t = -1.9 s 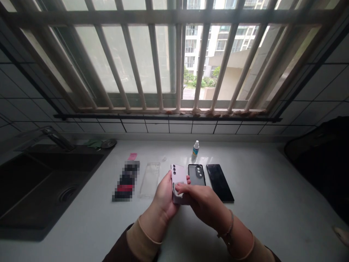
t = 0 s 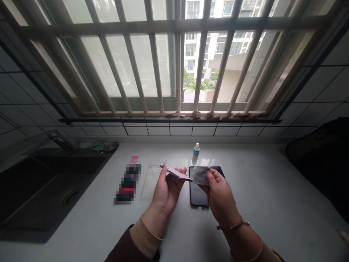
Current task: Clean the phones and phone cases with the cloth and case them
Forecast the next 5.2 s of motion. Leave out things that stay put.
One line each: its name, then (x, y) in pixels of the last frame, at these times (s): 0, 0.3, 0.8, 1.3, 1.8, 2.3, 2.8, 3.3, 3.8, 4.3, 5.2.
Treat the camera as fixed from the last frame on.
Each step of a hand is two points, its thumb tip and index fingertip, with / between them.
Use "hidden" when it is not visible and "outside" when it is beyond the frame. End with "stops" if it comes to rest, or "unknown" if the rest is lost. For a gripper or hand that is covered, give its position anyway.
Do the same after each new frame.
lilac-backed smartphone: (177, 174) (174, 172) (178, 175) (170, 178) (173, 176) (185, 182) (187, 187) (168, 176) (151, 170) (154, 175) (168, 178)
gray cleaning cloth: (200, 175) (199, 176) (193, 163) (170, 174) (184, 179) (199, 167) (194, 173) (200, 178) (192, 181) stops
left hand: (166, 165)/(175, 168) (163, 167)/(174, 166) (167, 169)/(181, 168) (169, 170)/(177, 167) (165, 167)/(177, 168) (194, 196)/(184, 167) (195, 198)/(194, 174) (175, 170)/(164, 164) (158, 167)/(146, 168) (160, 173)/(148, 174) (173, 175)/(162, 173)
right hand: (206, 169)/(202, 170) (207, 170)/(202, 171) (200, 163)/(196, 159) (178, 190)/(163, 181) (197, 189)/(185, 181) (206, 168)/(202, 165) (203, 180)/(195, 174) (207, 179)/(201, 172) (200, 181)/(193, 175) stops

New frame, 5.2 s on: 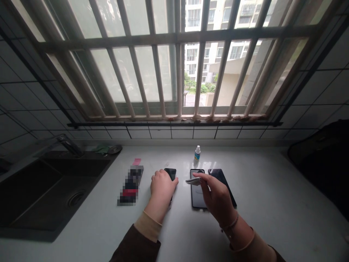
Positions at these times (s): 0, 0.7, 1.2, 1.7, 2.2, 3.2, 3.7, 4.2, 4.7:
gray cleaning cloth: (194, 181) (201, 174) (197, 179) (195, 177) (188, 187) (205, 166) (195, 173) (182, 192) (187, 190)
black-rimmed translucent phone case: (198, 190) (198, 190) (199, 192) (194, 185) (190, 185) (196, 193) (195, 196) (185, 181) (187, 182)
left hand: (175, 177)/(164, 175) (182, 172)/(175, 174) (189, 185)/(190, 187) (188, 172)/(194, 171) (183, 170)/(199, 174) (190, 176)/(204, 178) (192, 177)/(206, 183) (182, 170)/(197, 176) (182, 170)/(195, 173)
right hand: (202, 181)/(195, 175) (209, 171)/(204, 170) (202, 174)/(200, 177) (202, 173)/(197, 171) (194, 181)/(190, 184) (206, 173)/(202, 168) (199, 177)/(192, 174) (186, 195)/(180, 199) (193, 186)/(189, 189)

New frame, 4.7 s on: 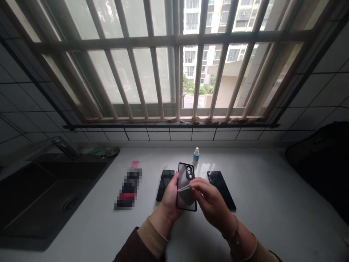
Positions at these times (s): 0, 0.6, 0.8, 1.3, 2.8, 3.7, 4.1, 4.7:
gray cleaning cloth: (187, 194) (203, 177) (203, 177) (191, 189) (186, 189) (194, 177) (187, 189) (204, 178)
black-rimmed translucent phone case: (187, 186) (199, 201) (198, 201) (189, 191) (184, 186) (189, 193) (184, 187) (182, 185)
left hand: (181, 172)/(195, 176) (201, 187)/(198, 172) (202, 189)/(197, 173) (184, 175)/(190, 170) (177, 170)/(189, 174) (186, 174)/(193, 174) (181, 171)/(184, 169) (180, 171)/(188, 172)
right hand: (193, 190)/(188, 193) (206, 174)/(201, 173) (206, 176)/(202, 172) (194, 187)/(189, 186) (194, 194)/(184, 193) (201, 182)/(193, 178) (193, 192)/(188, 193) (210, 174)/(204, 174)

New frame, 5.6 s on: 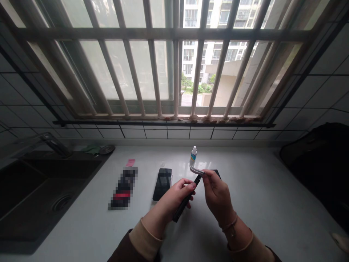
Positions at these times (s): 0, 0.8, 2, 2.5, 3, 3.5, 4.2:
gray cleaning cloth: (197, 172) (185, 188) (186, 185) (184, 189) (200, 174) (194, 176) (192, 177)
black-rimmed translucent phone case: (187, 199) (181, 191) (163, 182) (158, 179) (184, 205) (183, 210) (186, 195)
left hand: (194, 184)/(195, 186) (173, 170)/(178, 170) (155, 168)/(158, 168) (153, 167)/(150, 167) (196, 188)/(193, 181) (200, 193)/(197, 190) (177, 173)/(182, 173)
right hand: (204, 177)/(200, 173) (196, 193)/(186, 192) (190, 180)/(186, 181) (187, 184)/(183, 184) (205, 173)/(201, 173) (202, 178)/(197, 177) (197, 182)/(192, 177)

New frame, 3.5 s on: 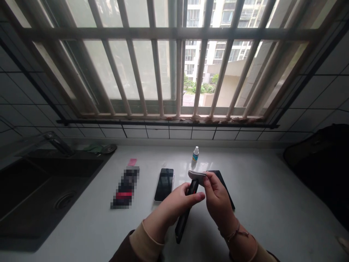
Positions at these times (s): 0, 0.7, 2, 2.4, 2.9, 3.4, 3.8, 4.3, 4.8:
gray cleaning cloth: (197, 177) (195, 177) (200, 194) (190, 191) (193, 190) (194, 191) (193, 194) (205, 184) (215, 182)
black-rimmed translucent phone case: (186, 211) (188, 195) (177, 183) (183, 196) (188, 194) (193, 195) (190, 192) (193, 193) (189, 191)
black smartphone: (222, 185) (222, 185) (222, 185) (222, 185) (222, 185) (222, 185) (222, 185) (222, 185) (219, 191)
left hand: (203, 194)/(199, 191) (179, 173)/(185, 173) (167, 168)/(170, 168) (181, 173)/(181, 175) (187, 184)/(180, 173) (190, 184)/(184, 175) (190, 185)/(183, 174) (195, 184)/(189, 172) (211, 188)/(217, 187)
right hand: (205, 178)/(200, 178) (200, 183)/(195, 177) (206, 186)/(199, 190) (194, 180)/(190, 185) (195, 181)/(193, 184) (199, 182)/(196, 185) (197, 184)/(194, 188) (210, 176)/(208, 180) (221, 184)/(218, 187)

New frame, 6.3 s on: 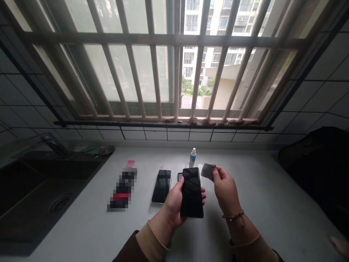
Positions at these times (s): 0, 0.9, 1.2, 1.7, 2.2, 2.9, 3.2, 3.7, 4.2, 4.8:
gray cleaning cloth: (191, 190) (187, 188) (201, 177) (201, 171) (193, 175) (178, 202) (183, 206) (192, 187) (181, 205) (200, 170)
black smartphone: (192, 192) (168, 175) (176, 179) (190, 198) (192, 208) (186, 186) (174, 182) (168, 180) (160, 178) (193, 205)
left hand: (183, 175)/(200, 184) (156, 168)/(170, 163) (168, 167)/(182, 167) (189, 179)/(200, 188) (192, 181)/(204, 197) (176, 170)/(196, 178) (174, 168)/(180, 172) (172, 171)/(168, 167) (161, 167)/(164, 168) (184, 178)/(210, 197)

